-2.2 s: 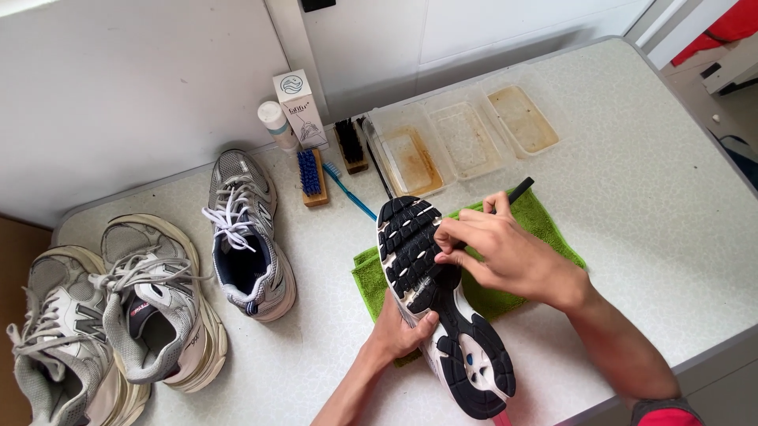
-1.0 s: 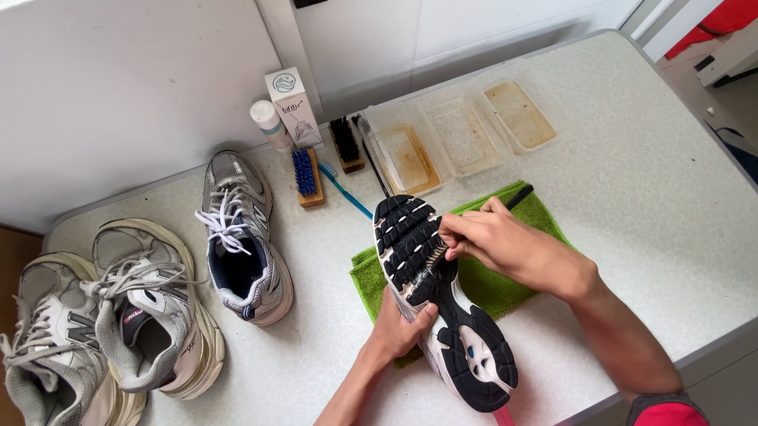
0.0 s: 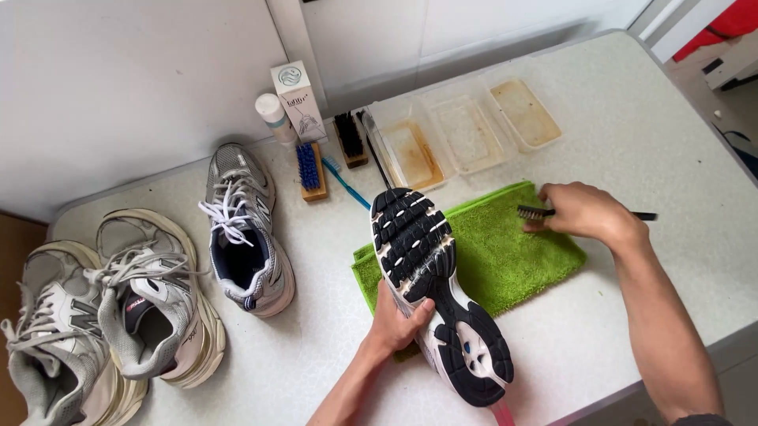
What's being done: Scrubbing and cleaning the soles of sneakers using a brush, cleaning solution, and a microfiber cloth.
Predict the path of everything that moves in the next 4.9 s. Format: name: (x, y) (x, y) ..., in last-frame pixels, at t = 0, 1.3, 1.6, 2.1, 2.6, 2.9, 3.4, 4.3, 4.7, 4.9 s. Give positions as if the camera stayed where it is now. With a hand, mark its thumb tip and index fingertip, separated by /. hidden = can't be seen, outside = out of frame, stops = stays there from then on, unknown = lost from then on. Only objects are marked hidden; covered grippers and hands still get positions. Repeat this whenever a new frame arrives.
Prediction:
long thin black cleaning brush: (586, 215) (484, 243) (505, 226) (487, 230) (483, 238) (488, 233) (497, 222) (535, 204) (551, 192) (485, 237)
green microfiber cloth: (483, 258) (448, 257) (467, 267) (465, 267) (451, 257) (470, 275) (478, 270) (482, 255) (484, 237) (456, 251)
left hand: (433, 298)/(432, 286) (428, 295)/(401, 243) (426, 299)/(402, 248) (428, 297)/(411, 250) (438, 301)/(416, 246) (441, 299)/(413, 241) (435, 301)/(412, 248) (423, 290)/(384, 239) (422, 279)/(385, 241) (426, 281)/(380, 238)
right hand: (523, 230)/(543, 209) (463, 255)/(431, 246) (491, 240)/(447, 228) (479, 237)/(439, 247) (466, 253)/(443, 255) (483, 248)/(455, 245) (482, 240)/(458, 233) (519, 215)/(484, 199) (557, 192)/(510, 176) (479, 243)/(440, 238)

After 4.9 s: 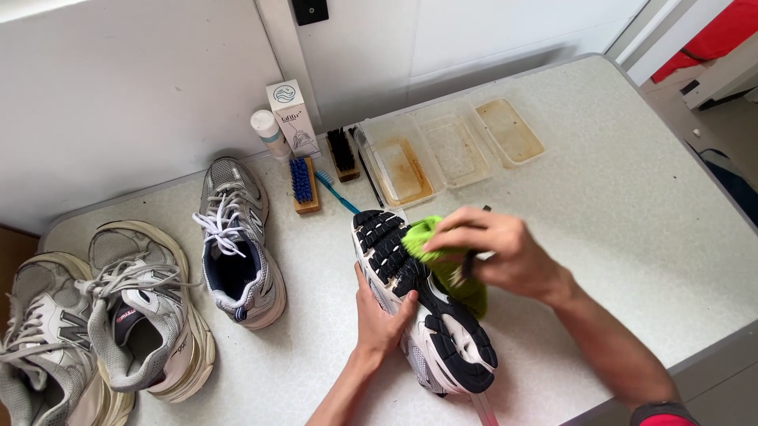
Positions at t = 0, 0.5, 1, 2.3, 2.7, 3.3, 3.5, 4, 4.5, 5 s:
white and silver sneaker with black sole: (422, 303) (422, 304) (423, 304) (421, 304) (423, 304) (423, 304) (423, 304) (426, 307) (393, 318) (346, 320)
long thin black cleaning brush: (473, 246) (432, 265) (446, 267) (449, 264) (463, 243) (460, 249) (462, 261) (450, 273) (554, 228) (569, 258)
green microfiber cloth: (443, 258) (413, 253) (416, 250) (426, 262) (446, 262) (440, 254) (431, 255) (415, 254) (465, 256) (458, 264)
left hand: (417, 291)/(373, 249) (423, 294)/(386, 254) (422, 296)/(386, 254) (414, 293)/(381, 252) (417, 292)/(382, 250) (415, 296)/(382, 250) (418, 296)/(384, 251) (423, 297)/(389, 254) (394, 322)/(354, 262) (359, 314)/(308, 260)
right hand: (467, 252)/(429, 247) (439, 275)/(400, 278) (435, 278)/(400, 273) (414, 273)/(394, 277) (451, 244)/(412, 258) (425, 251)/(411, 218) (415, 256)/(409, 228) (453, 280)/(421, 282) (525, 224)/(523, 190) (536, 255)/(545, 204)

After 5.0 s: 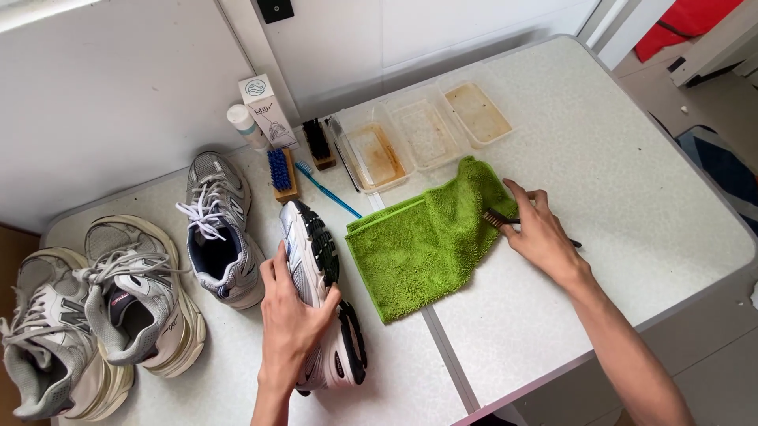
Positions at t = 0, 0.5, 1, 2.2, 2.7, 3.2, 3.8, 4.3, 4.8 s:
white and silver sneaker with black sole: (322, 296) (311, 302) (311, 302) (322, 302) (289, 285) (360, 267) (398, 273) stops
long thin black cleaning brush: (531, 230) (526, 219) (558, 171) (445, 259) (398, 261) (438, 193) (430, 153) (431, 184) (421, 198)
left hand: (332, 288)/(283, 242) (419, 332)/(410, 275) (371, 310)/(379, 290) (332, 262)/(269, 223) (252, 244)/(225, 192) (318, 257)/(321, 247) (384, 274)/(347, 222) (395, 271)/(326, 209) (397, 273)/(326, 209)
right hand: (501, 228)/(507, 180) (517, 226)/(479, 197) (514, 176)/(514, 167) (421, 273)/(391, 264) (370, 268)/(338, 258) (416, 223)/(392, 199) (402, 163)/(397, 165) (397, 210)/(391, 203) (388, 233)/(393, 238)

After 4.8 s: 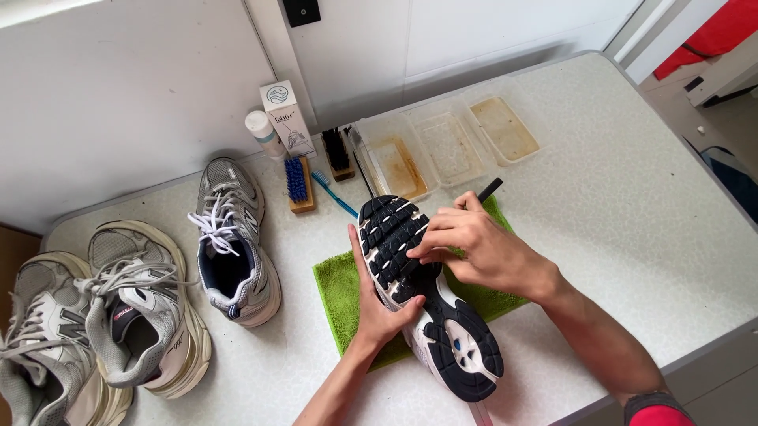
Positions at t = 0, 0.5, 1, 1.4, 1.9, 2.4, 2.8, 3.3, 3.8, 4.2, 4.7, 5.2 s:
white and silver sneaker with black sole: (426, 297) (428, 297) (426, 301) (427, 303) (421, 296) (424, 295) (423, 295) (422, 295) (423, 294) (416, 299) (408, 287) (414, 291)
long thin black cleaning brush: (456, 221) (456, 224) (472, 218) (471, 219) (467, 209) (521, 227) (511, 225) (438, 270) (455, 247) (481, 228) (516, 197) (427, 272)
green microfiber cloth: (450, 282) (450, 282) (450, 282) (450, 282) (450, 282) (450, 282) (452, 273) (407, 264) (422, 253) (448, 271) (472, 248) (393, 249)
left hand: (423, 299)/(346, 224) (417, 302)/(378, 231) (413, 303)/(374, 231) (415, 304)/(363, 228) (414, 302)/(344, 225) (415, 295)/(347, 223) (412, 299)/(343, 227) (421, 298)/(346, 227) (420, 295)/(344, 226) (407, 303)/(343, 228) (399, 278)/(331, 226) (401, 290)/(329, 220)
right hand: (417, 257)/(423, 263) (421, 256)/(431, 260) (437, 250)/(446, 249) (443, 250)/(451, 248) (433, 244)/(434, 235) (480, 240)/(493, 196) (470, 255)/(471, 231) (425, 273)/(399, 279) (455, 253)/(421, 254) (481, 229)/(441, 224) (526, 204)/(476, 166) (394, 281)/(375, 261)

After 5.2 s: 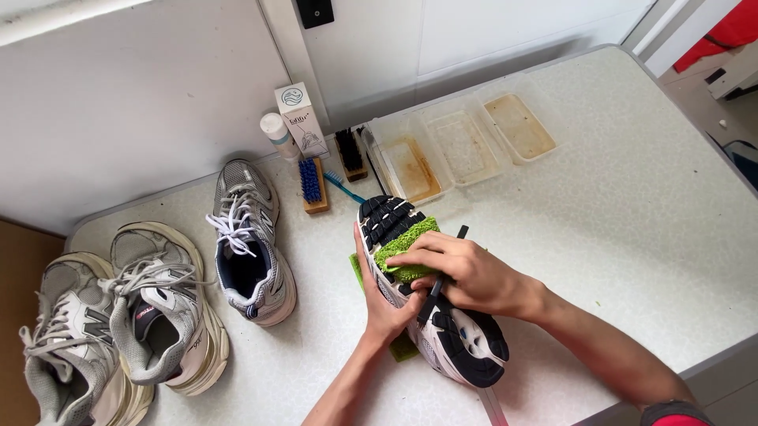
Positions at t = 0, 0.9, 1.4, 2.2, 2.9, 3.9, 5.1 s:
white and silver sneaker with black sole: (428, 292) (433, 298) (439, 302) (440, 301) (438, 304) (441, 306) (379, 314)
long thin black cleaning brush: (443, 275) (482, 252) (472, 272) (485, 254) (494, 249) (464, 265) (548, 201)
green microfiber cloth: (407, 251) (439, 256) (433, 264) (456, 247) (457, 245) (427, 250) (476, 275)
left hand: (416, 292)/(343, 222) (426, 300)/(364, 220) (433, 298)/(375, 218) (436, 299)/(375, 219) (430, 302)/(372, 219) (432, 308)/(367, 229) (356, 309)/(346, 269)
right hand: (410, 283)/(390, 263) (457, 258)/(436, 261) (429, 267)/(423, 260) (463, 251)/(446, 257) (447, 254)/(440, 204) (472, 257)/(410, 234) (526, 214)/(496, 202)

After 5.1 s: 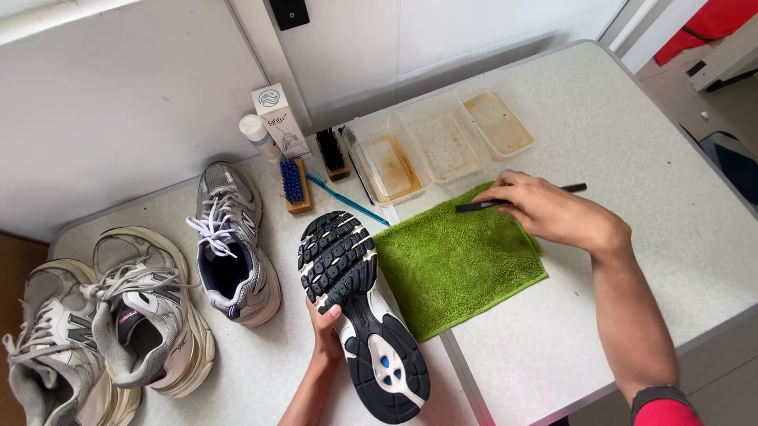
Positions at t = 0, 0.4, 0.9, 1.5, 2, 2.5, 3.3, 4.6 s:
white and silver sneaker with black sole: (361, 312) (406, 299) (410, 293) stops
long thin black cleaning brush: (521, 198) (471, 165) (444, 178) (461, 215) (459, 209) (460, 216) (461, 213) (489, 233)
left hand: (338, 308)/(329, 269) (387, 306)/(364, 261) (396, 302)/(366, 244) (399, 302)/(335, 228) (390, 304)/(341, 232) (392, 303)/(342, 229) (392, 300)/(345, 227) (398, 299)/(347, 228)
right hand: (501, 211)/(472, 200) (469, 178)/(432, 145) (439, 183)/(428, 176) (437, 243)/(446, 243) (440, 233)/(453, 242) (435, 238)/(454, 251) (429, 237)/(455, 244) (443, 238)/(456, 246)

